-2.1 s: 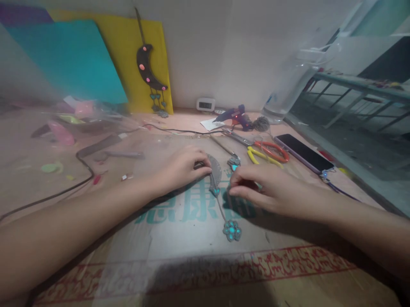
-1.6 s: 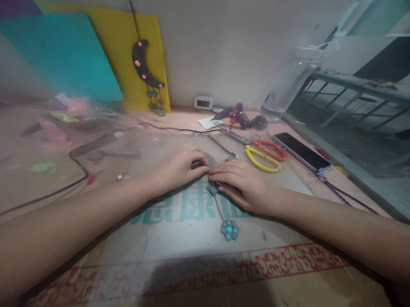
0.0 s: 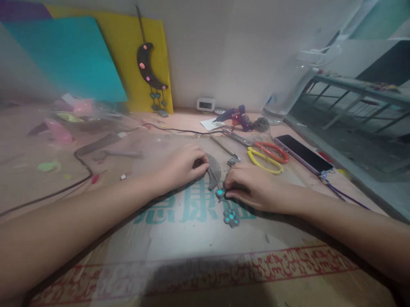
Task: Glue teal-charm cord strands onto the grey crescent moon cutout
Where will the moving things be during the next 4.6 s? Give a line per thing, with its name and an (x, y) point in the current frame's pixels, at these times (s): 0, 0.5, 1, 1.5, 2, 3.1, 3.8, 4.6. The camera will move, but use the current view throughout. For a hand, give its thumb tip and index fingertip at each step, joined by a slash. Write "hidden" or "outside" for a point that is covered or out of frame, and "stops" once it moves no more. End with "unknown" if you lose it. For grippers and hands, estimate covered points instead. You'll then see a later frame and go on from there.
cord strand with teal heart and flower charms: (224, 200) (225, 199) (225, 200) (222, 193) (220, 199) (220, 192) (208, 173) (218, 192)
left hand: (207, 165)/(205, 167) (203, 168)/(212, 165) (211, 166)/(207, 169) (207, 158)/(203, 163) (206, 162)/(204, 164) (208, 157)/(204, 161) (212, 127)/(209, 143) (224, 140)/(217, 155)
right hand: (227, 194)/(227, 191) (229, 190)/(233, 187) (225, 193)/(230, 189) (233, 214)/(229, 200) (235, 250)/(232, 234) (223, 239)/(219, 218) (223, 187)/(214, 170) (237, 171)/(207, 187)

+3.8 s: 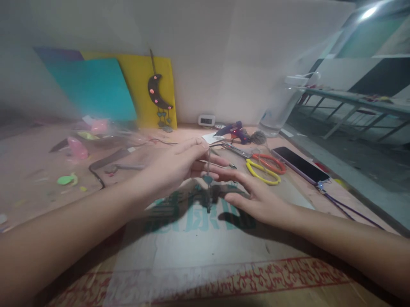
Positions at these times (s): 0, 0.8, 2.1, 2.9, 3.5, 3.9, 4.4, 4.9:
cord strand with teal heart and flower charms: (209, 184) (217, 201) (222, 206) (220, 214) (223, 207) (225, 212) (222, 204) (215, 215)
left hand: (211, 144)/(209, 158) (221, 157)/(216, 168) (209, 177)/(206, 179) stops
right hand: (222, 196)/(214, 181) (233, 182)/(208, 197) (237, 221)/(226, 216) (232, 220)/(234, 215) (232, 245)/(225, 236) (229, 201)/(222, 203) (227, 256)/(220, 236) (233, 215)/(233, 210)

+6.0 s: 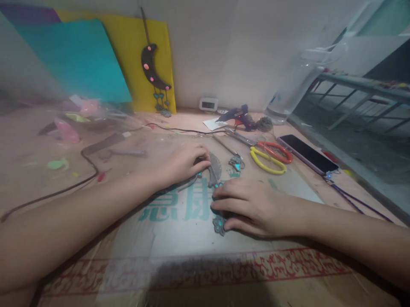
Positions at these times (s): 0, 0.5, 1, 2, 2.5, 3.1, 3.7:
left hand: (210, 163)/(207, 164) (211, 165)/(208, 164) (210, 164)/(210, 164) (206, 156)/(206, 154) (203, 159)/(207, 160) (209, 168)/(209, 170) (210, 170)/(209, 172)
right hand: (224, 229)/(214, 210) (229, 247)/(222, 232) (226, 185)/(213, 172) (222, 188)/(211, 175) (222, 188)/(211, 175) (221, 189)/(212, 174) (233, 169)/(226, 161)

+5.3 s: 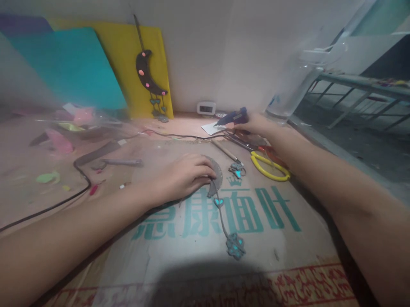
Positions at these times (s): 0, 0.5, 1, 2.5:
left hand: (212, 179)/(215, 180) (210, 177)/(208, 181) (207, 180)/(207, 183) (205, 182)/(206, 185)

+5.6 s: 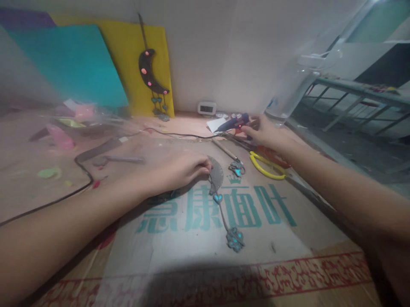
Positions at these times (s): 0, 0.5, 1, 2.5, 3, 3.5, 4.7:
left hand: (208, 169)/(207, 173) (210, 172)/(207, 174) (210, 173)/(207, 175) (210, 170)/(208, 172) (210, 171)/(208, 171) (206, 170)/(211, 168) (208, 164)/(212, 166)
right hand: (241, 129)/(246, 123) (232, 212)/(220, 211) (236, 207)/(220, 203) (232, 208)/(217, 205) (232, 187)/(225, 189) (227, 188)/(219, 186) (232, 187)/(218, 191)

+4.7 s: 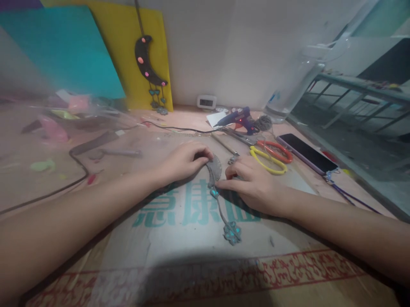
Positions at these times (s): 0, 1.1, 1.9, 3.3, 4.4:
grey crescent moon cutout: (215, 165) (215, 165) (217, 165) (216, 142) outside
cord strand with teal heart and flower charms: (218, 206) (218, 206) (218, 206) (231, 194) (211, 113)
left hand: (207, 159)/(211, 161) (204, 155)/(209, 155) (203, 169)/(211, 170) (204, 131)/(207, 117) outside/(180, 47)
right hand: (231, 182)/(218, 185) (233, 166)/(236, 161) (225, 185)/(227, 185) (234, 151)/(224, 144) (223, 17)/(222, 56)

